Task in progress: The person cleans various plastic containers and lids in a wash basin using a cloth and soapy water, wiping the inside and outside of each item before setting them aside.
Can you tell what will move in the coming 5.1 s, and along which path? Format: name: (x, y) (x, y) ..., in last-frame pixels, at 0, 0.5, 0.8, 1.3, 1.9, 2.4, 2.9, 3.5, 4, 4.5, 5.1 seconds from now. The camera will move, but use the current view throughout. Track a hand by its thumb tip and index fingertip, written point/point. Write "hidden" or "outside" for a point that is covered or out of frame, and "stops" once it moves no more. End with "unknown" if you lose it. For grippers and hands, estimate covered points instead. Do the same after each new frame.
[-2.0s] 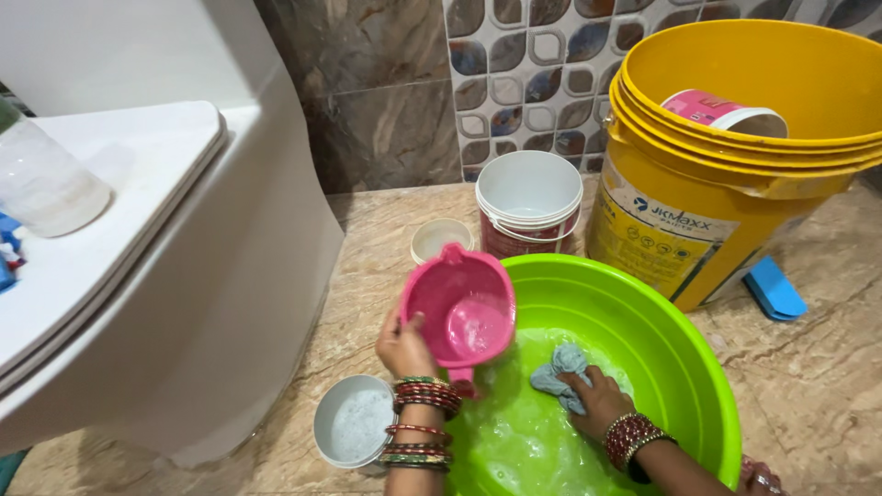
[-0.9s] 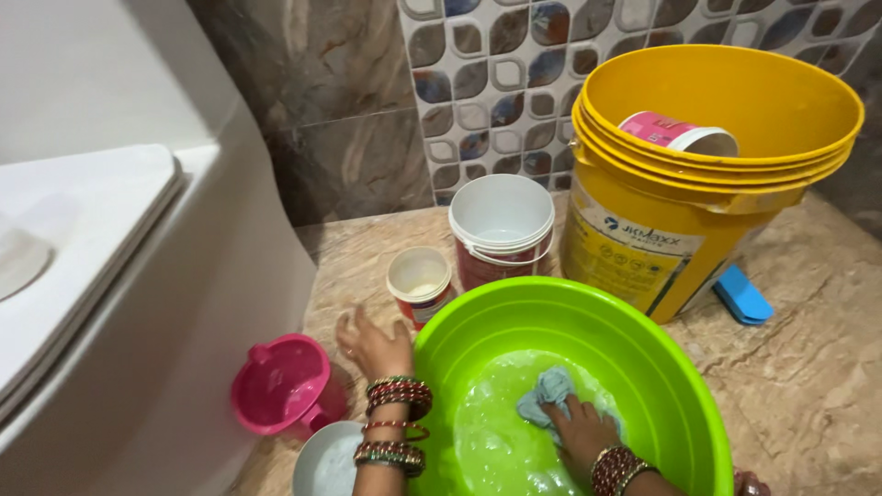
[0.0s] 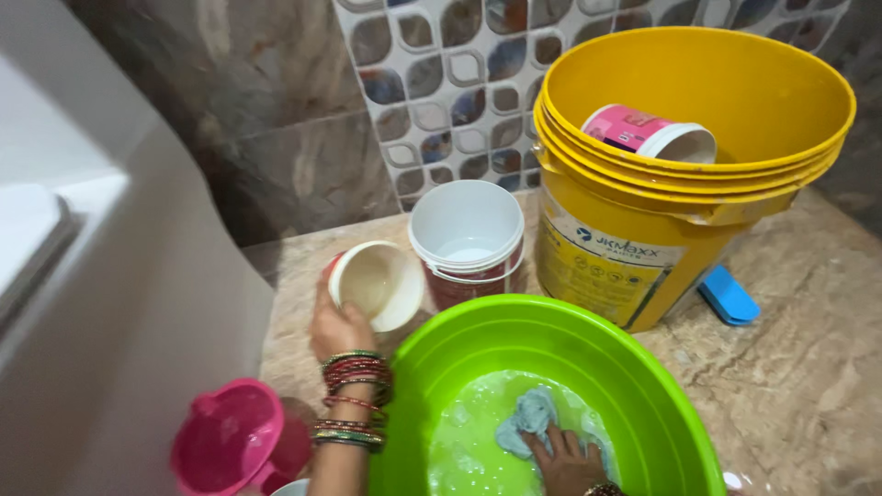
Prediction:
small red and white paint container: (375, 287) (498, 453) (514, 477) (489, 430) (495, 446) (489, 453) (489, 457) (483, 458) (487, 461) (463, 462) (479, 457)
blue-grey cloth: (529, 420) (576, 411) (516, 402) (499, 426) hidden hidden hidden hidden hidden hidden hidden
left hand: (343, 306)/(327, 263) (448, 416)/(447, 381) (465, 425)/(459, 400) (468, 410)/(477, 384) (534, 411)/(522, 398) (522, 418)/(530, 406) (522, 405)/(527, 399) (507, 412)/(521, 396) (510, 420)/(523, 395) (488, 422)/(502, 396) (501, 419)/(517, 399)
right hand: (548, 487)/(527, 432) (581, 384)/(569, 383) (517, 367)/(499, 367) (493, 392)/(478, 402) (508, 408)/(490, 411) (500, 453)/(497, 445) (505, 446)/(506, 418) (510, 447)/(507, 418) (526, 473)/(523, 447) (497, 440)/(496, 422) (494, 443)/(493, 425)

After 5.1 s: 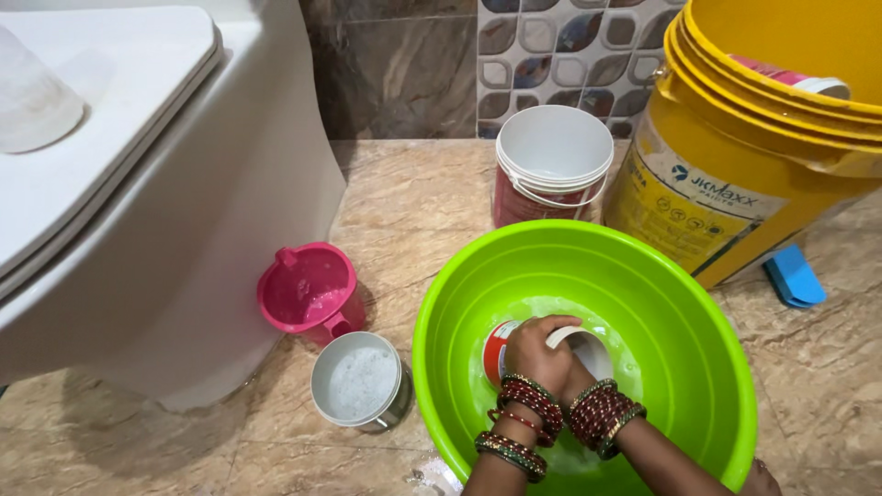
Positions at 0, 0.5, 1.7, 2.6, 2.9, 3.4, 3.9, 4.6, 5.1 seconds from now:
small red and white paint container: (546, 357) (570, 401) (558, 370) (553, 360) (554, 363) (558, 360) (551, 359) (564, 357) (562, 359)
green plastic wash basin: (583, 369) (579, 366) (619, 417) (626, 408) stops
left hand: (555, 341)/(576, 325) (541, 362)/(562, 354) (593, 360)/(595, 352) (597, 336)/(589, 335) (607, 344)/(598, 339) (617, 355)/(607, 347) (591, 338)/(583, 329) (609, 349)/(601, 342) (601, 343)/(594, 336)
right hand: (528, 370)/(528, 356) (547, 410)/(544, 399) (537, 377)/(532, 364) (564, 338)/(547, 350) (544, 382)/(541, 372) (539, 357)/(539, 349) (529, 362)/(528, 356) (539, 384)/(537, 360) (550, 359)/(550, 358)

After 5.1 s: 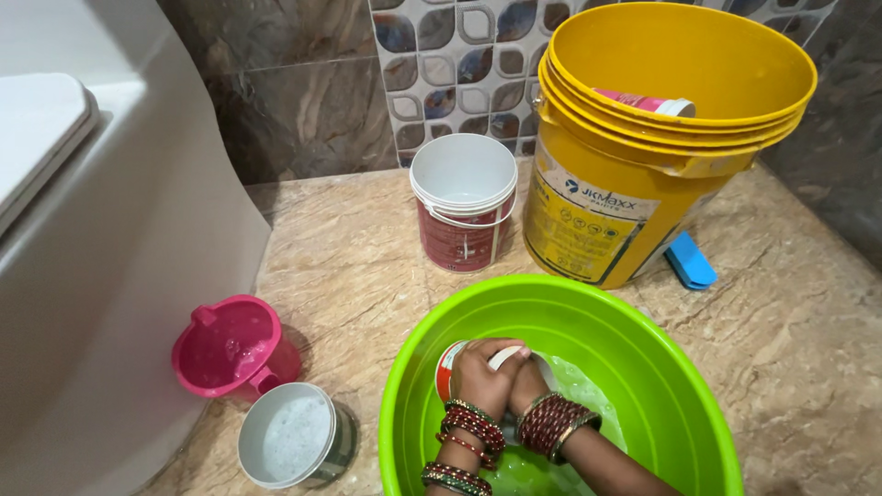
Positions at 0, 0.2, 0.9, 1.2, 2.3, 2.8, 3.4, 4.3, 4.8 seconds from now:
small red and white paint container: (493, 378) (499, 381) (509, 382) (502, 386) (501, 386) (498, 380) (496, 373) (508, 406) (496, 392)
blue-grey cloth: hidden hidden hidden (562, 416) (555, 394) (553, 386) (550, 375) (527, 331) (508, 337)
left hand: (525, 355)/(519, 349) (534, 362)/(527, 354) (544, 363)/(541, 357) (523, 361)/(522, 353) (536, 388)/(525, 361) (543, 359)/(545, 357) (543, 355)/(540, 350) (474, 374)/(486, 343) (549, 422)/(527, 421)
right hand: (492, 375)/(493, 373) (478, 401)/(477, 377) (498, 396)/(495, 400) (481, 386)/(477, 402) (487, 395)/(495, 392) (500, 387)/(498, 389) (500, 394)/(500, 382) (509, 339)/(528, 292) (502, 363)/(508, 317)

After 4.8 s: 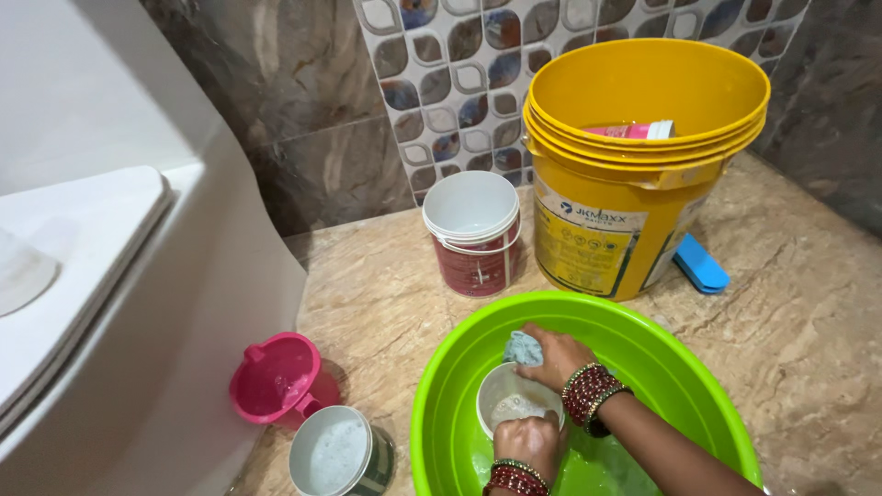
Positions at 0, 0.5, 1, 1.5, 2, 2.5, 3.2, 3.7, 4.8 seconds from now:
small red and white paint container: (518, 402) (537, 418) (530, 414) (528, 386) (521, 404) (530, 425) (545, 443) (531, 447) (528, 378)
blue-grey cloth: (525, 350) (555, 361) (559, 354) (497, 385) (528, 359) (536, 366) (538, 390) (508, 393) (574, 300)
left hand: (570, 429)/(550, 429) (487, 347)/(498, 363) (473, 356)/(494, 374) (468, 391)/(489, 394) (489, 385)/(481, 394) (510, 420)/(498, 412) (519, 415)/(520, 398) (504, 409)/(511, 390) (484, 298)/(476, 328)
right hand: (520, 375)/(524, 332) (542, 346)/(530, 348) (553, 329)/(541, 340) (491, 406)/(495, 372) (513, 359)/(529, 336) (519, 357)/(523, 344) (526, 379)/(528, 362) (495, 384)/(498, 363) (541, 307)/(518, 287)

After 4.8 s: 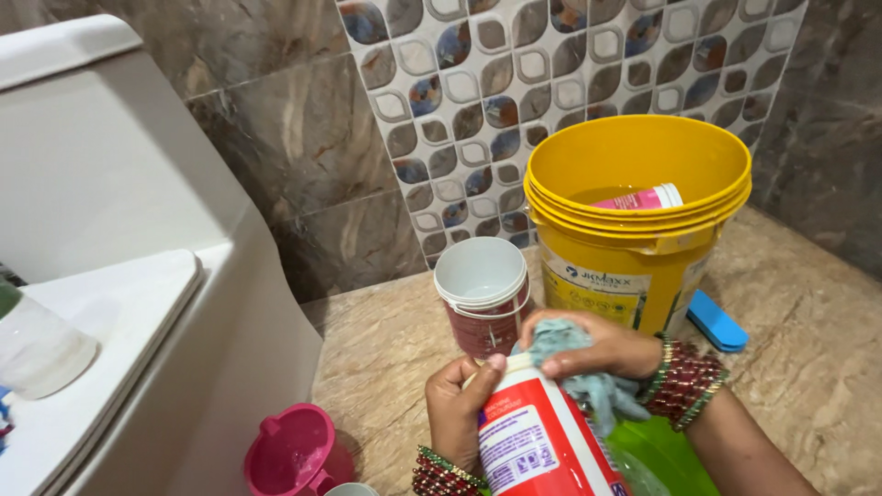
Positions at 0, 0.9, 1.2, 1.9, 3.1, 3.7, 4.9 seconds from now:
small red and white paint container: (542, 441) (537, 424) (530, 416) (548, 425) (543, 420) (566, 433) (560, 452)
blue-grey cloth: (579, 362) (548, 366) (576, 337) (551, 352) (579, 330) (575, 341) (569, 342)
left hand: (496, 362)/(490, 392) (497, 327)/(505, 346) (451, 327)/(474, 372) (496, 320)/(500, 339) (474, 327)/(492, 366) (508, 326)/(518, 352) (495, 327)/(515, 362)
right hand: (547, 371)/(527, 350) (514, 391)/(496, 345) (562, 362)/(526, 331) (521, 378)/(501, 338) (571, 343)/(537, 321) (540, 352)/(523, 325) (544, 354)/(527, 331)

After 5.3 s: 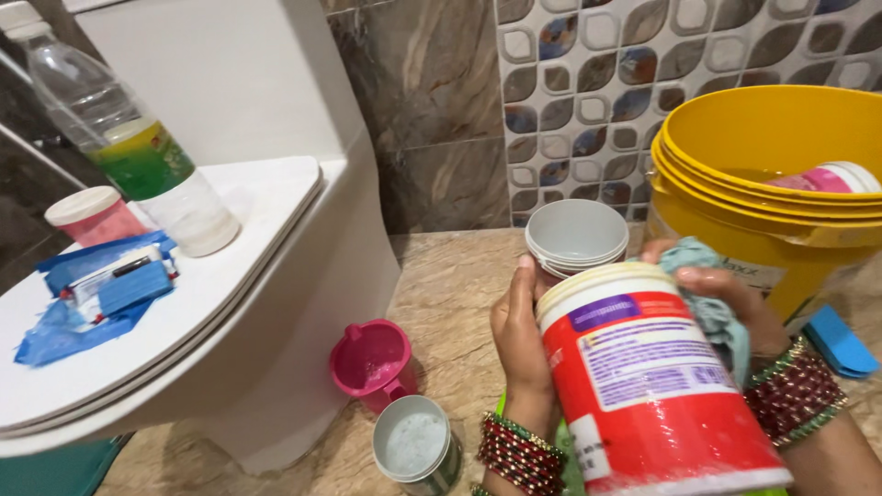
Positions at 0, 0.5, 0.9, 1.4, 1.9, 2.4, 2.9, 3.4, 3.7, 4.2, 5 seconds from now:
small red and white paint container: (650, 384) (653, 427) (642, 401) (669, 425) (674, 385) (605, 388) (606, 441) (621, 428) (611, 433) (602, 431) (620, 431)
blue-grey cloth: (707, 292) (664, 323) (718, 306) (683, 327) (756, 304) (655, 439) (664, 433) (615, 388) (598, 399) (606, 408) (653, 421)
left hand: (521, 258)/(549, 297) (605, 283)/(619, 335) (524, 277)/(548, 325) (660, 313)/(636, 324) (538, 276)/(577, 311) (539, 377)/(564, 368) (549, 409)/(571, 409) (661, 466)/(595, 382) (649, 472)/(581, 395) (644, 465)/(573, 392) (646, 467)/(586, 385)
right hand: (693, 271)/(653, 261) (626, 327)/(614, 303) (695, 280)/(650, 268) (653, 322)/(636, 306) (741, 270)/(683, 259) (645, 364)/(626, 368) (649, 413)/(664, 404) (589, 368)/(597, 352) (579, 394)/(596, 367) (609, 425)/(603, 392) (657, 437)/(643, 404)

